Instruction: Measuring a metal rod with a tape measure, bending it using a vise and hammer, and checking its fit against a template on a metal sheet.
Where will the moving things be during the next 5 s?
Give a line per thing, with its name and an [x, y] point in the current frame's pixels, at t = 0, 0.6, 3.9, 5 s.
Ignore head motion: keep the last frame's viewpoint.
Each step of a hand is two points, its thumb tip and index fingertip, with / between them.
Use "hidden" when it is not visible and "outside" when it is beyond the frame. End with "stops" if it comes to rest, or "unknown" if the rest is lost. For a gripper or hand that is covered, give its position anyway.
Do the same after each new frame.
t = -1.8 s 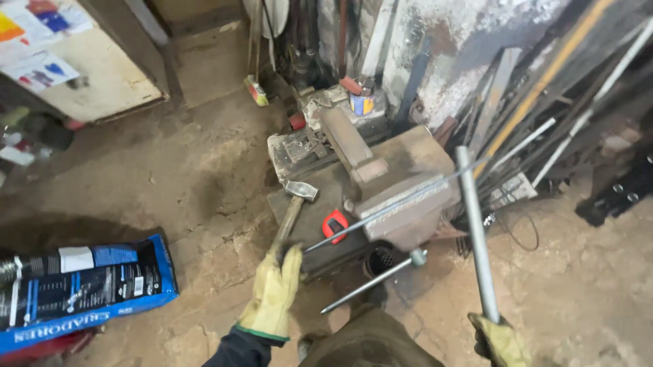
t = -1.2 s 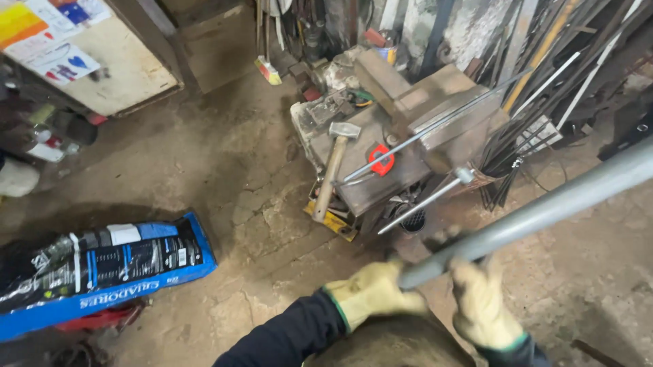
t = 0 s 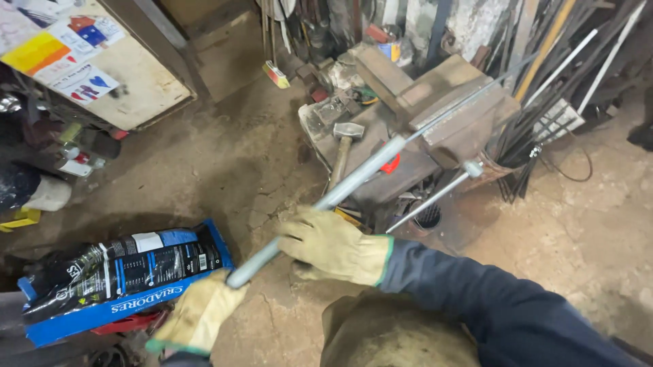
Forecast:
gray steel pipe: [318, 209] [330, 197] [500, 260] [460, 68]
left hand: [255, 281]/[242, 277] [263, 269]/[254, 266] unknown
right hand: [295, 271]/[282, 243] [309, 231]/[312, 229] [487, 267]/[482, 260] [503, 121]/[515, 106]

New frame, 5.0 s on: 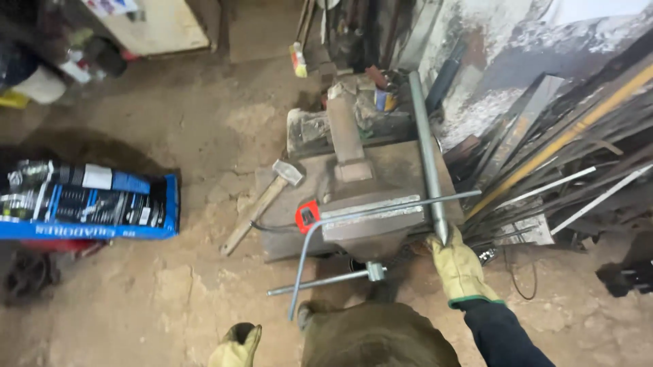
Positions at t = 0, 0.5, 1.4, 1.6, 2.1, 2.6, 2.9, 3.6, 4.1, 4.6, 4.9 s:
thin metal rod: [362, 213] [362, 213] [403, 194] [457, 256] outside outside outside outside outside outside outside
steel vise handle: [324, 281] [315, 282] [422, 267] [422, 267] hidden hidden hidden hidden hidden hidden hidden
right hand: [430, 237]/[451, 226] [327, 314]/[327, 288] [453, 347]/[467, 342] outside outside outside outside outside outside outside outside

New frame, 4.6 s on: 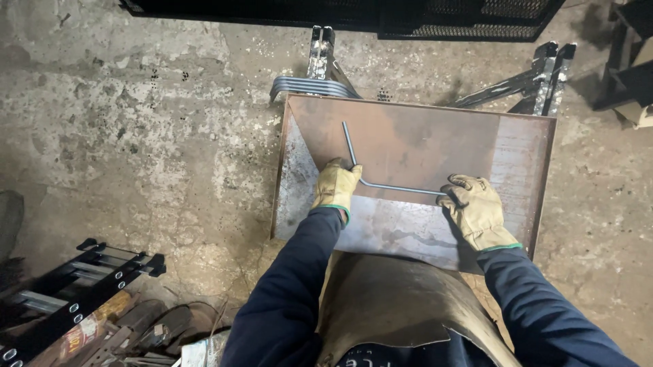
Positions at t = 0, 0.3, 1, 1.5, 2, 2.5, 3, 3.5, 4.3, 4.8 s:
thin metal rod: [393, 188] [391, 185] [393, 187] [393, 186] [393, 184] [393, 185] [392, 184] [390, 187] [406, 152] [413, 212]
left hand: [359, 165]/[347, 167] [359, 164]/[346, 168] [359, 165]/[345, 168] [360, 164]/[343, 172] [359, 162]/[343, 167] [359, 162]/[341, 169] [358, 161]/[346, 166] [333, 172]/[335, 188] [415, 177]/[413, 184] [370, 252]/[363, 260]
right hand: [443, 202]/[444, 191] [444, 197]/[445, 189] [445, 201]/[448, 190] [445, 199]/[446, 192] [446, 197]/[443, 199] [442, 197]/[443, 195] [441, 199]/[446, 189] [443, 198]/[445, 189] [466, 175]/[487, 131] [464, 198]/[467, 195]

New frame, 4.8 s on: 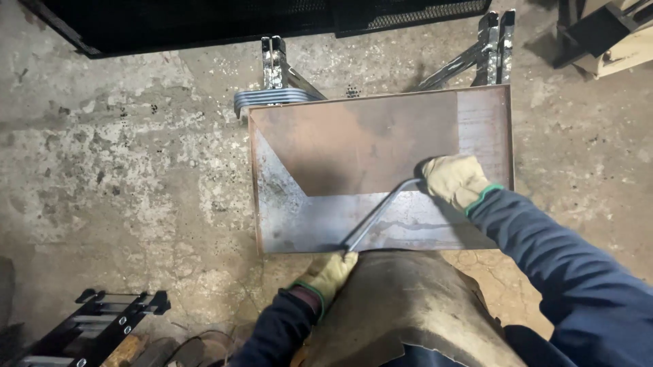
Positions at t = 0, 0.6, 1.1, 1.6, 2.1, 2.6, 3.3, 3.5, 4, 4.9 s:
thin metal rod: [388, 202] [381, 203] [386, 195] [363, 174] [346, 133] [365, 177] stops
left hand: [354, 249]/[349, 258] [345, 240]/[338, 257] [341, 225]/[338, 240] [339, 238]/[335, 246] [346, 207]/[351, 203] [330, 155]/[313, 166] stops
right hand: [433, 180]/[435, 176] [422, 168]/[411, 149] [405, 151]/[396, 135] [389, 185]/[390, 170] [392, 189]/[397, 185] [385, 185]/[395, 176] [420, 185]/[419, 174] [420, 186]/[418, 175] [422, 185]/[419, 175] [425, 184]/[424, 173]

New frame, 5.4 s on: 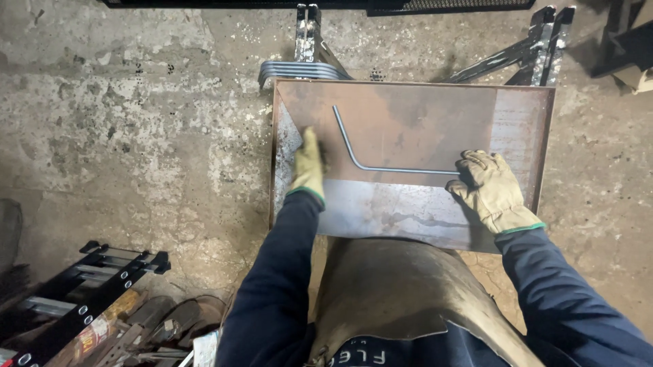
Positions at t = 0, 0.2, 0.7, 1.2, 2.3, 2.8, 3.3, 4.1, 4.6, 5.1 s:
thin metal rod: [389, 169] [387, 172] [387, 172] [391, 169] outside outside outside outside stops
left hand: [308, 128]/[306, 149] [278, 150]/[290, 163] [264, 163]/[283, 176] [276, 248]/[302, 256] outside outside outside outside outside outside
right hand: [450, 190]/[458, 164] [458, 194]/[480, 162] [452, 193]/[479, 160] [446, 183]/[449, 177] outside outside outside outside outside outside

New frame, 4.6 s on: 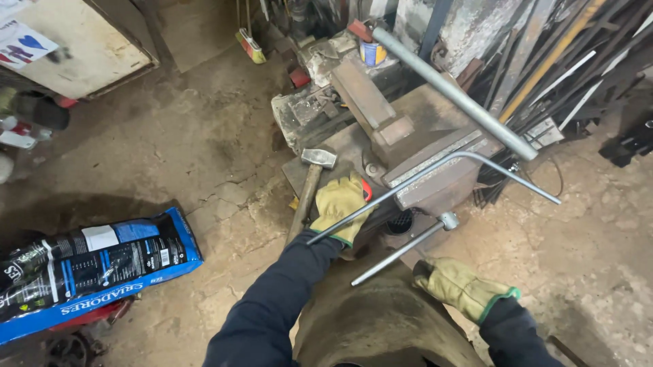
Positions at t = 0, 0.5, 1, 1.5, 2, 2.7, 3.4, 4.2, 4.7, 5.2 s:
red tape measure: [362, 191] [351, 292] [257, 308] [266, 284] [271, 277] [338, 210] [345, 198] stops
steel vise handle: [401, 252] [401, 252] [401, 252] [371, 267] [372, 267] [394, 254] [426, 232] [481, 197] [465, 208] [407, 250]
left hand: [374, 203]/[354, 187] [347, 325]/[347, 258] [252, 338]/[265, 292] [261, 303]/[272, 268] [266, 294]/[278, 269] [336, 201]/[334, 193] [392, 203]/[381, 203] [394, 202]/[384, 201] [394, 205]/[387, 200] [361, 190]/[352, 184]
right hand: [416, 279]/[418, 274] [370, 278]/[361, 272] [404, 226]/[394, 234] [402, 242]/[395, 242] [400, 250]/[393, 246] [392, 278]/[392, 265] [391, 251]/[386, 250] [467, 192]/[464, 186] [449, 211]/[448, 209] [402, 283]/[393, 283]

